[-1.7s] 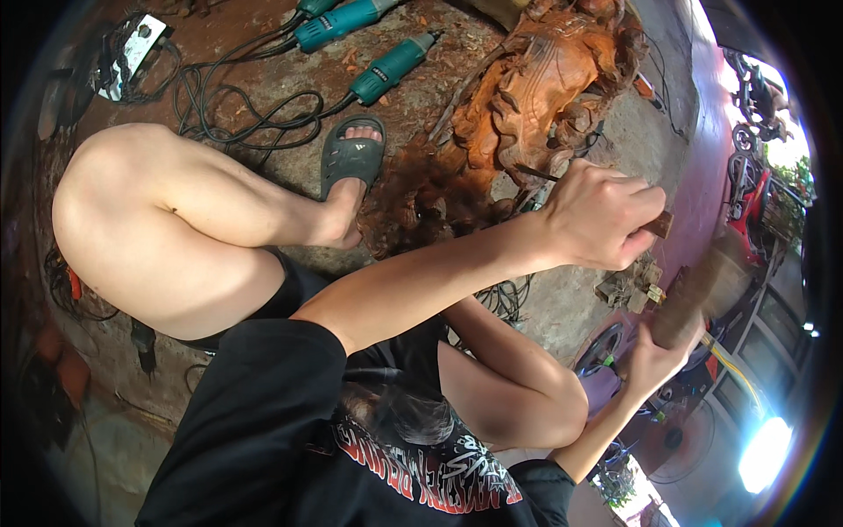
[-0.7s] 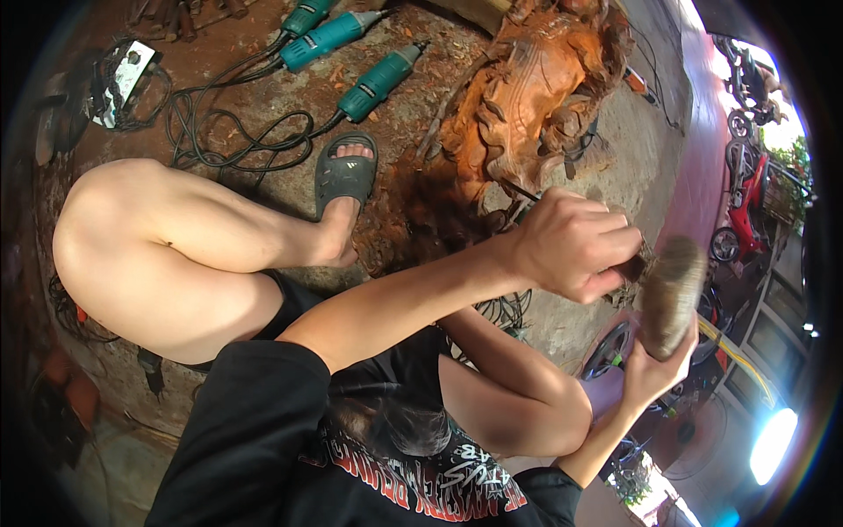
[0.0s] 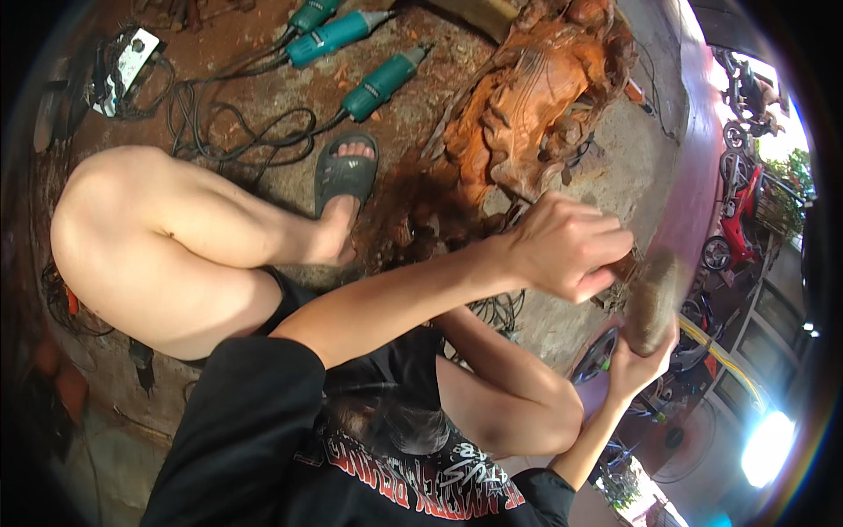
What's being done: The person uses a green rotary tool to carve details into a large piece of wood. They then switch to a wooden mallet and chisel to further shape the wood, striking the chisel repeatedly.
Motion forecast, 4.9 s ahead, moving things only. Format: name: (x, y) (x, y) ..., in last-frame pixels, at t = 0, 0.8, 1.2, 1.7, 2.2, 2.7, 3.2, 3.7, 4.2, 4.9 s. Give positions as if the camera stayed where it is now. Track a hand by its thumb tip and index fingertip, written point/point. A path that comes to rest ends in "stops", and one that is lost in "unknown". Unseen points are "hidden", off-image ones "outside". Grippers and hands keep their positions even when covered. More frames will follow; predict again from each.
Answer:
wooden-handled chisel: (569, 229) (568, 244) (566, 248) (413, 93) (480, 115) (506, 140) (514, 154) (493, 150) (487, 130) (479, 107)
wooden mallet: (651, 306) (675, 337) (681, 322) (661, 300) (622, 278) (618, 269) (627, 262) (664, 186) (674, 212) (725, 151)
left hand: (602, 276)/(601, 259) (587, 278)/(585, 258) (585, 287)/(588, 267) outside/(390, 21) outside/(451, 72) (506, 21)/(475, 103) (554, 130)/(510, 160) (517, 137)/(511, 139) (459, 134)/(471, 87) (486, 21)/(473, 65)
right hand: (632, 330)/(676, 312) (626, 328)/(668, 313) (631, 326)/(663, 318) (606, 330)/(633, 316) (581, 313)/(607, 295) (588, 304)/(622, 283) (624, 311)/(664, 279) (670, 287)/(728, 250) (674, 253)/(723, 204) (701, 215)/(746, 154)

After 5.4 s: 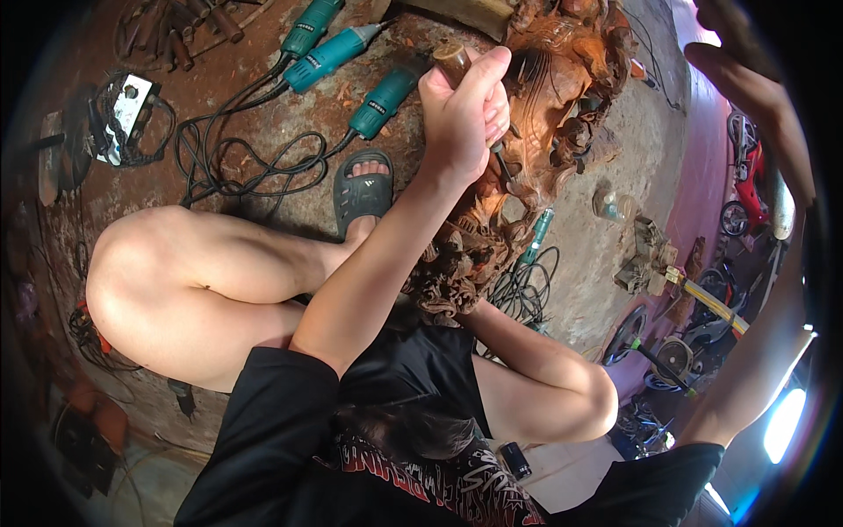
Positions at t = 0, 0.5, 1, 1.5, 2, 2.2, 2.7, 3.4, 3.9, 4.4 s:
wooden-handled chisel: (482, 116) (481, 119) (493, 143) (492, 133) (564, 206) (599, 303) (549, 269) (549, 279) (569, 294) (566, 264)
wooden mallet: hidden outside (611, 45) (705, 61) (676, 135) (718, 277) (676, 291) (632, 392) (619, 288) (611, 287)
left hand: (498, 48)/(478, 92) (518, 59)/(503, 93) (517, 77)/(502, 122) (509, 67)/(486, 113) (617, 229)/(597, 233) (613, 349)/(617, 333) (586, 330)/(563, 319) (579, 333)/(575, 329) (590, 335)/(614, 333) (604, 312)/(619, 282)
right hand: (691, 66)/outside (626, 86)/(591, 7) (664, 131)/(636, 41) (689, 163)/(674, 60) (689, 227)/(722, 149) (659, 301)/(706, 273) (629, 314)/(662, 292) (647, 323)/(667, 337) (576, 298)/(599, 290) (564, 300)/(586, 293)

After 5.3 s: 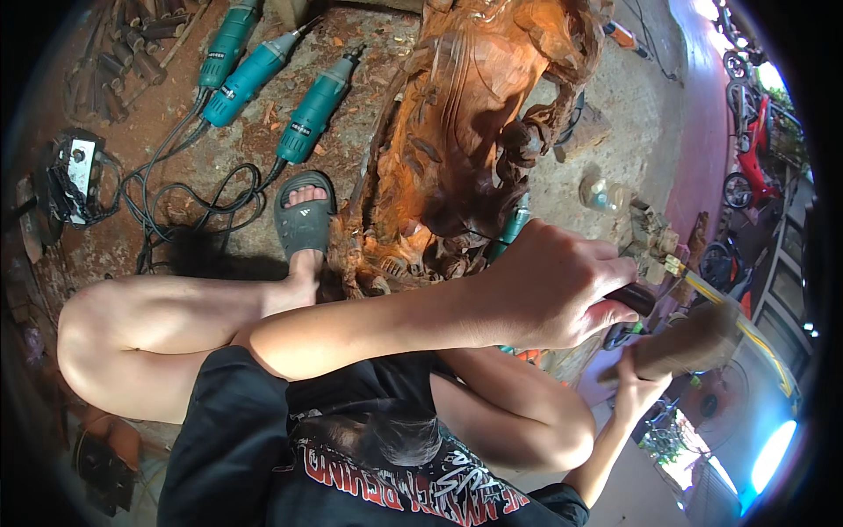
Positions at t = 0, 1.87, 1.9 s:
wooden mallet: (682, 345) (669, 324) (680, 329)
right hand: (630, 350)/(663, 328) (637, 363)/(681, 341) (636, 365)/(680, 343)

